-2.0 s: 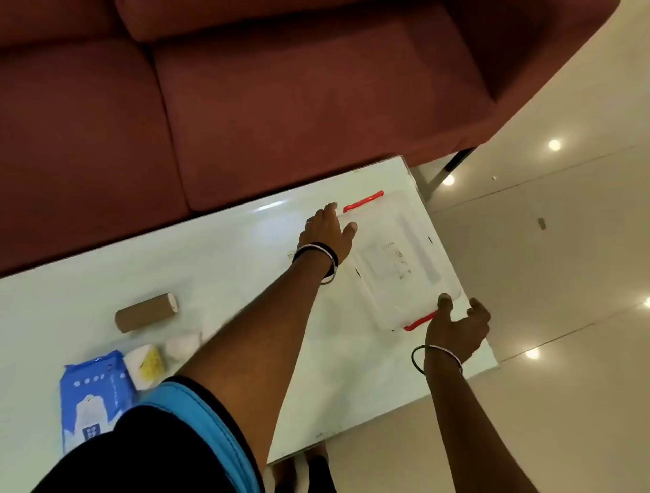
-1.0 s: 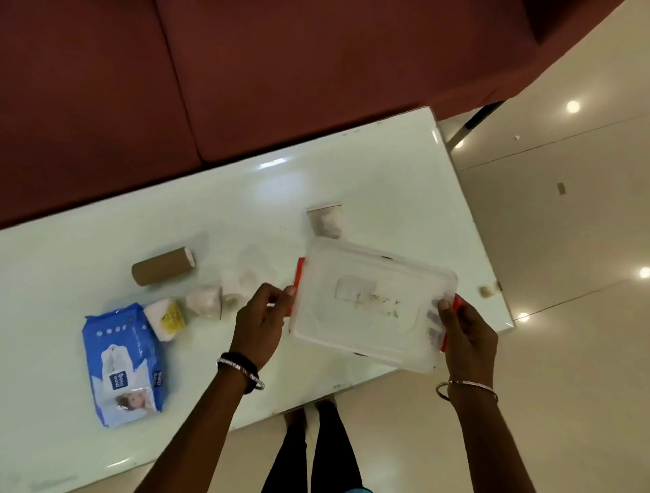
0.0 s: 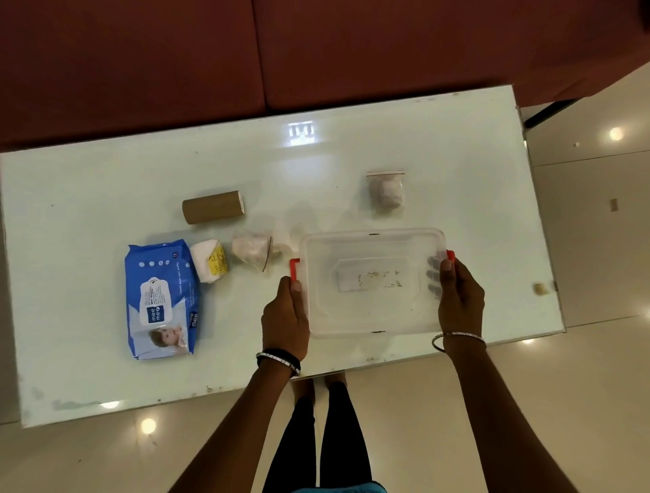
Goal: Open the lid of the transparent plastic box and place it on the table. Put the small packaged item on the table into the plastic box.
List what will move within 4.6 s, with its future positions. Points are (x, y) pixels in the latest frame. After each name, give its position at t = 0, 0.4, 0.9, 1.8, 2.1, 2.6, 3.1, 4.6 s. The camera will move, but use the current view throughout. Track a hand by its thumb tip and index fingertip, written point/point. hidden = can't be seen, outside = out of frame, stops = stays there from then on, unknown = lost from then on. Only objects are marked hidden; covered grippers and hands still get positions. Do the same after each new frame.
clear plastic box with red handles: (373, 282) (369, 283) (373, 283) (373, 285) (375, 286) (366, 287) (369, 286) (355, 280)
clear plastic lid: (375, 281) (372, 282) (376, 282) (374, 284) (373, 285) (504, 292) (499, 219) (450, 221)
left hand: (293, 283)/(300, 297) (297, 293)/(309, 306) (302, 293)/(314, 304) (299, 292)/(313, 294) (299, 294)/(312, 294) (296, 295)/(311, 303) (296, 296)/(309, 302) (246, 273)/(251, 278)
right hand: (450, 259)/(444, 251) (454, 260)/(436, 259) (442, 281)/(440, 273) (293, 319)/(295, 271) (288, 321)/(293, 268) (526, 338)/(548, 260) (499, 269)/(549, 255) (388, 192)/(406, 177)

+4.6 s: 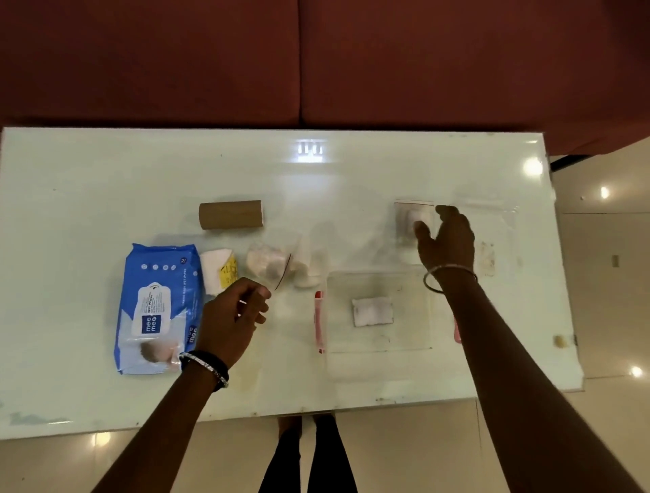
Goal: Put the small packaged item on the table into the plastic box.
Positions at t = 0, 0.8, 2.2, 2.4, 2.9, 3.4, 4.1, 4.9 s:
small zip bag of cotton: (414, 222) (384, 289) (344, 295) stops
larger zip bag of cotton: (269, 265) (271, 267) (291, 292) (326, 317) (393, 306) (379, 295) stops
white roll with yellow label: (218, 270) (218, 270) (218, 270) (218, 270) (218, 270) (218, 270) (220, 267) (309, 347)
left hand: (262, 291)/(266, 297) (260, 267)/(258, 257) (305, 300)/(281, 289) (342, 325)/(318, 315) (333, 338)/(338, 304) (333, 339)/(337, 305) (238, 272)/(205, 271) (318, 370)/(298, 324)
right hand: (421, 223)/(440, 210) (357, 294)/(399, 268) (369, 295)/(373, 301) (342, 316)/(332, 321) (391, 293)/(405, 299) (384, 282)/(396, 287) (327, 299)/(322, 294) (308, 356)/(312, 314)

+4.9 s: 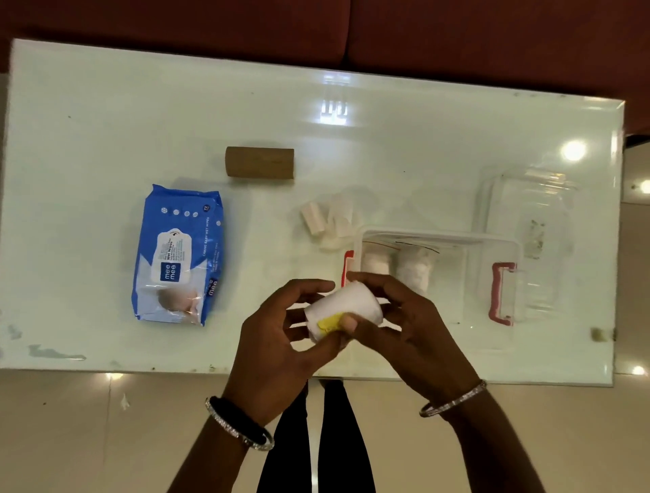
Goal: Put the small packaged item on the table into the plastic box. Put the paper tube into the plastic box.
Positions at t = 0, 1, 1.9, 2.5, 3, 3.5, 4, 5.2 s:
white roll with yellow label: (343, 312) (448, 262) stops
brown paper tube: (260, 163) (260, 163) (260, 163) (281, 172) (390, 243) (408, 298) (393, 304) (382, 307)
left hand: (353, 337)/(333, 287) (360, 310)/(360, 260) (250, 180)/(235, 155) (270, 193)/(264, 158) (347, 268)/(337, 214) (360, 314)/(345, 245) (309, 251)/(307, 241) (314, 216)/(295, 188)
right hand: (345, 322)/(349, 277) (440, 260)/(448, 276) (372, 171)/(366, 163) (289, 171)/(303, 148) (426, 239)/(424, 228) (426, 289)/(437, 288) (408, 288)/(419, 298) (370, 220)/(368, 218)

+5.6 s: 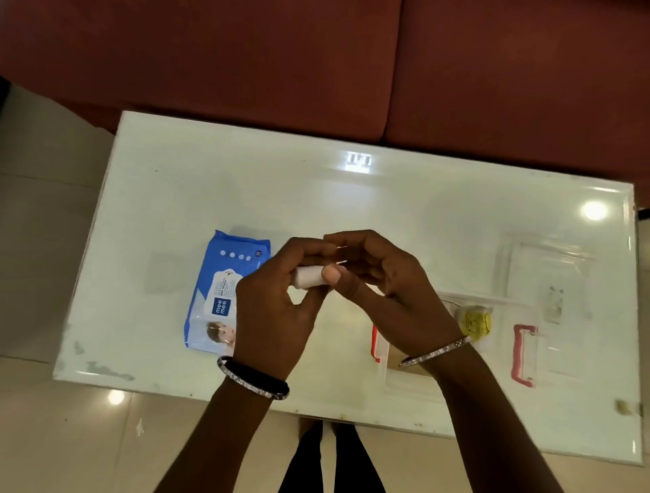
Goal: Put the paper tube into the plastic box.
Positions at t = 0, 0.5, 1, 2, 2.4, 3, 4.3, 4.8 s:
white gauze bandage roll: (313, 275) (334, 263) (327, 182) (349, 282) (340, 304) (335, 323) (351, 343) (354, 340)
left hand: (337, 270)/(327, 244) (331, 286)/(325, 261) (295, 196)/(300, 184) (342, 293)/(348, 267) (332, 318)/(336, 283) (333, 330)/(338, 305) (338, 342)/(342, 323) (341, 330)/(348, 328)
right hand: (329, 269)/(327, 245) (349, 262)/(348, 239) (340, 186)/(338, 147) (370, 286)/(364, 258) (360, 306)/(352, 290) (358, 319)/(345, 304) (374, 344)/(361, 317) (366, 355)/(362, 325)

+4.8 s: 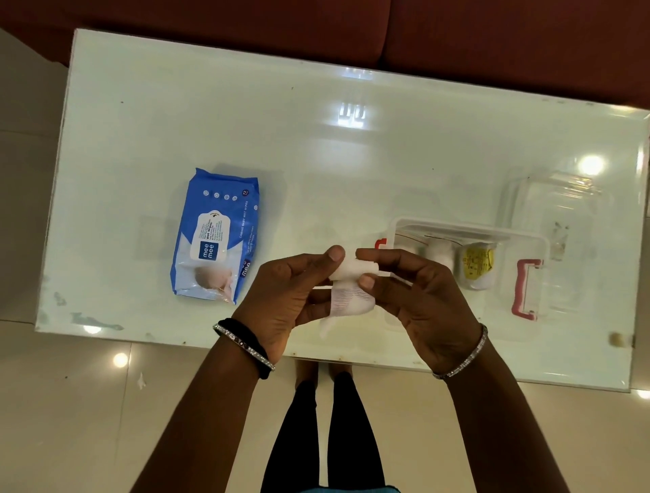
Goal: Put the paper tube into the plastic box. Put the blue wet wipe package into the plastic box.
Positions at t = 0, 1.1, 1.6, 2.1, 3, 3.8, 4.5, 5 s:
white gauze bandage roll: (353, 268) (353, 269) (356, 265) (363, 277) (458, 302) (451, 302) hidden hidden
left hand: (340, 255)/(347, 258) (347, 270)/(351, 253) (346, 261)/(350, 255) (350, 264)/(353, 262) (388, 288)/(395, 276) (387, 293)/(397, 273) (221, 284)/(215, 274) (200, 285)/(210, 286)
right hand: (367, 282)/(361, 254) (371, 262)/(357, 252) (367, 274)/(361, 249) (373, 284)/(368, 262) (446, 316)/(457, 298) (452, 301)/(470, 302) (276, 216)/(272, 211) (213, 178)/(226, 181)

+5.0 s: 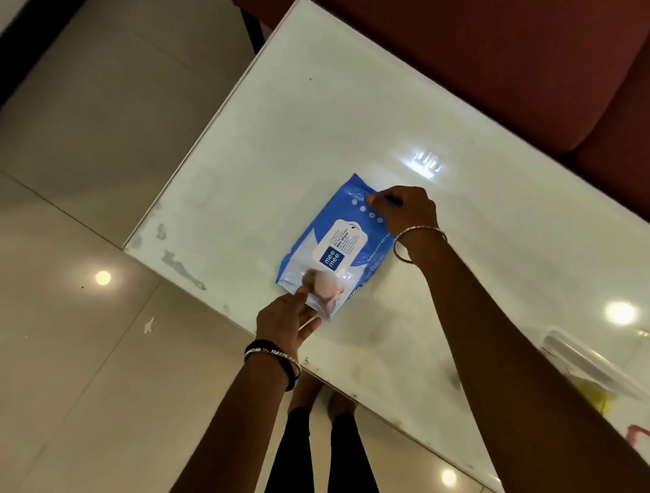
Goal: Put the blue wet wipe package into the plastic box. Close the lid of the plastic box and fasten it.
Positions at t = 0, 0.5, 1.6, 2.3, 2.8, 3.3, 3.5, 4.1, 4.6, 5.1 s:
clear plastic lid: outside outside outside outside outside outside outside (643, 395) outside outside
blue wet wipe package: (338, 247) (353, 279) (603, 430) (580, 408) (555, 383) (572, 392) (570, 393) (548, 388) (552, 387) (632, 420)
left hand: (308, 289)/(310, 292) (296, 289)/(303, 275) (549, 382)/(544, 377) (566, 412)/(567, 369) (555, 424)/(575, 367) (566, 419)/(592, 376) (543, 395)/(550, 369) (595, 464)/(596, 422) (610, 478)/(606, 424) (620, 395)/(615, 390)
right hand: (370, 193)/(374, 199) (414, 260)/(413, 262) outside (628, 449)/(630, 442) (587, 407)/(617, 408) outside outside (642, 462)/outside outside outside

